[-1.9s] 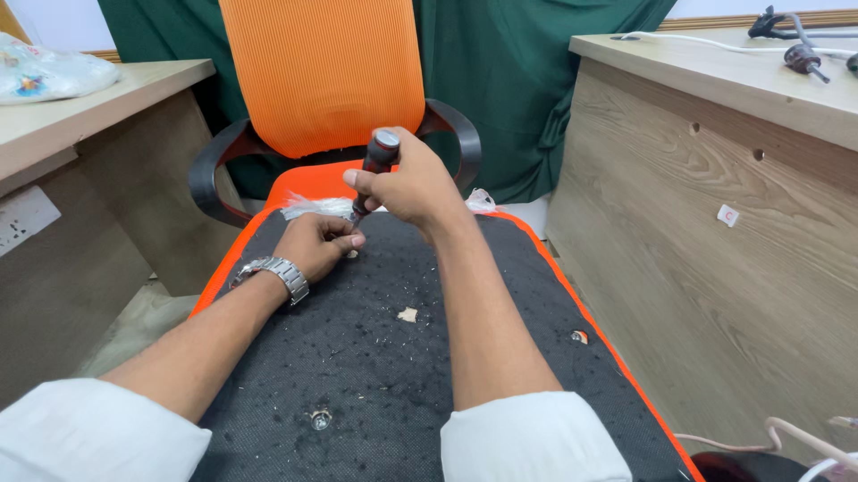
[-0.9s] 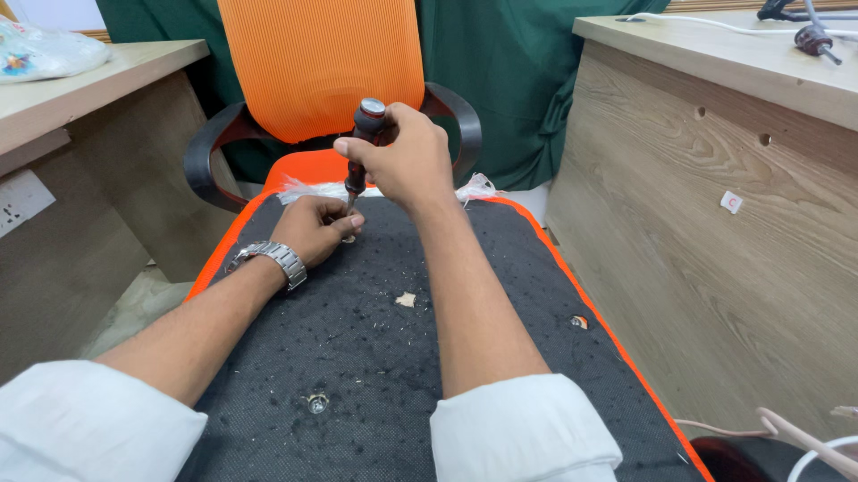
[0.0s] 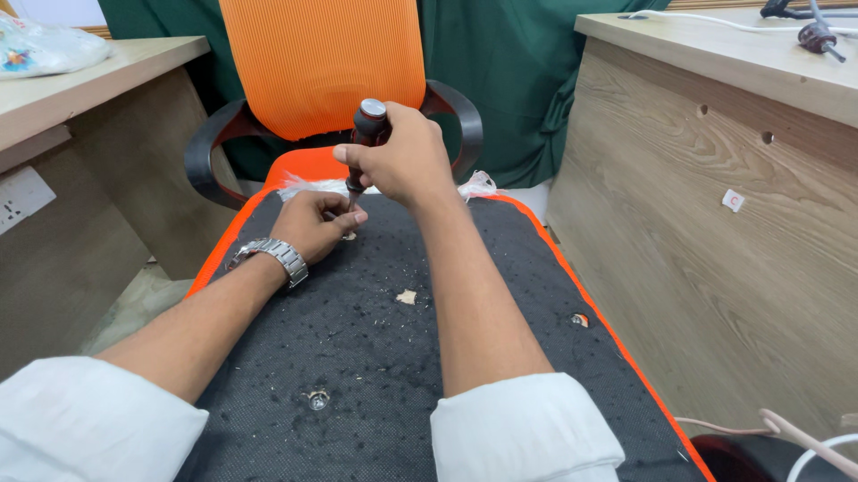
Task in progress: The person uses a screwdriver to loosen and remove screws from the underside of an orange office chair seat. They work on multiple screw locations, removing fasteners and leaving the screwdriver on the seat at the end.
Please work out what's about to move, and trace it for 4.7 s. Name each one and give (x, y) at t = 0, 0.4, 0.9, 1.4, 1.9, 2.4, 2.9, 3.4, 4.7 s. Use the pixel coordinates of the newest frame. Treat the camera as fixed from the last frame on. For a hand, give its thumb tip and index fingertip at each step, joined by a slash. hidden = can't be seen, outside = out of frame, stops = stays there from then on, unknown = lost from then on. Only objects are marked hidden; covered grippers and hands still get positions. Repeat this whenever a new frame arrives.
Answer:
right hand: (343, 154)/(368, 143) (347, 149)/(365, 132) (352, 140)/(370, 131) (359, 143)/(380, 122) (367, 140)/(377, 117) (370, 143)/(372, 123) (367, 140)/(376, 126) (348, 144)/(371, 124) (347, 139)/(377, 141)

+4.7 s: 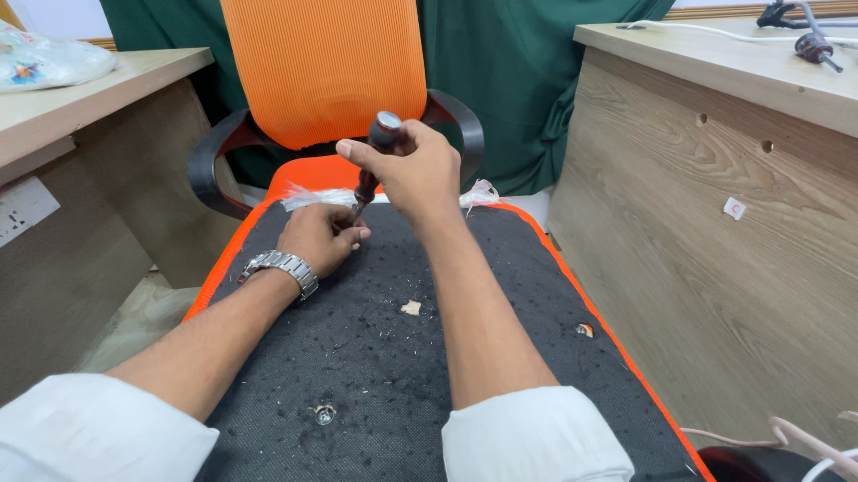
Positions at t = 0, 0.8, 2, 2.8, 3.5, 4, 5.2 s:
right hand: (350, 152)/(379, 153) (346, 155)/(368, 148) (344, 168)/(358, 164) (345, 154)/(384, 158) (355, 154)/(364, 137) (363, 158)/(371, 146) (341, 164)/(369, 169)

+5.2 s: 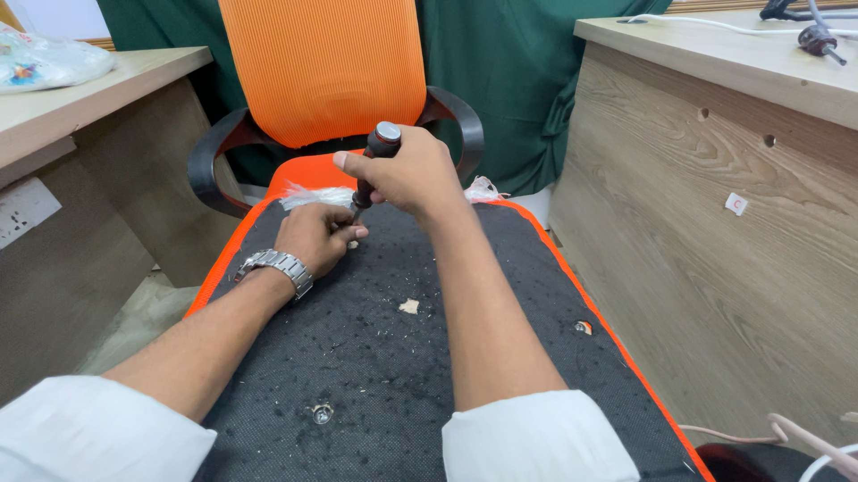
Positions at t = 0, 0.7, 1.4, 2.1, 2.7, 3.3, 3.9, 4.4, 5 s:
right hand: (341, 165)/(368, 170) (362, 172)/(365, 149) (355, 157)/(371, 143) (363, 167)/(360, 130) (355, 159)/(360, 134) (354, 161)/(376, 150) (366, 152)/(373, 127) (352, 158)/(370, 145) (356, 166)/(371, 155)

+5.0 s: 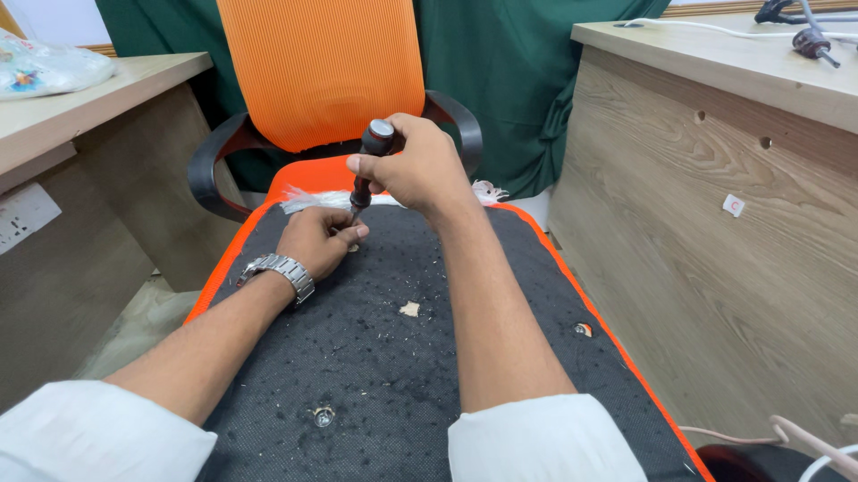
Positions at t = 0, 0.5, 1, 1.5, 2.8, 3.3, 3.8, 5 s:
right hand: (358, 167)/(373, 157) (360, 173)/(380, 164) (358, 154)/(370, 132) (367, 152)/(370, 122) (354, 161)/(359, 143) (355, 165)/(367, 154) (361, 166)/(372, 153) (363, 147)/(372, 137)

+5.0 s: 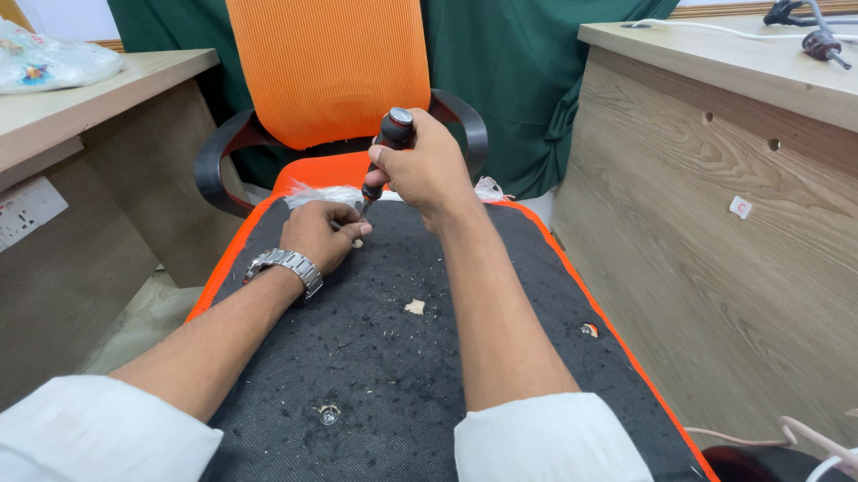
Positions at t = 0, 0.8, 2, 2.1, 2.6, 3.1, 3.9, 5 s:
right hand: (368, 145)/(378, 134) (357, 153)/(382, 149) (363, 160)/(384, 154) (363, 162)/(384, 159) (364, 156)/(384, 154) (360, 162)/(376, 146) (359, 163)/(381, 156) (363, 157)/(396, 162)

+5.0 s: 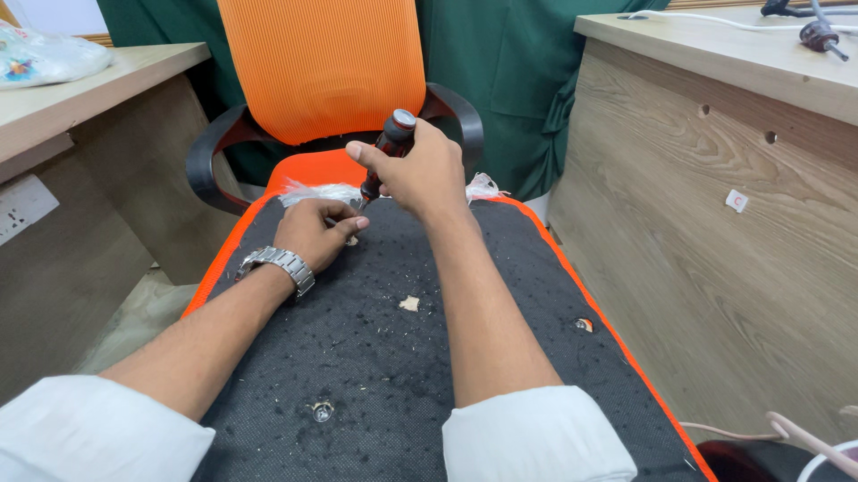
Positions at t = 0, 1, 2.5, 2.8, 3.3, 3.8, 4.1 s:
black and red screwdriver: (385, 155) (372, 152) (366, 153) (373, 155) stops
right hand: (358, 153)/(392, 158) (352, 152)/(377, 152) (356, 149)/(363, 131) (354, 143)/(371, 133) (359, 147)/(370, 136) (357, 149)/(375, 142) (366, 153)/(371, 130)

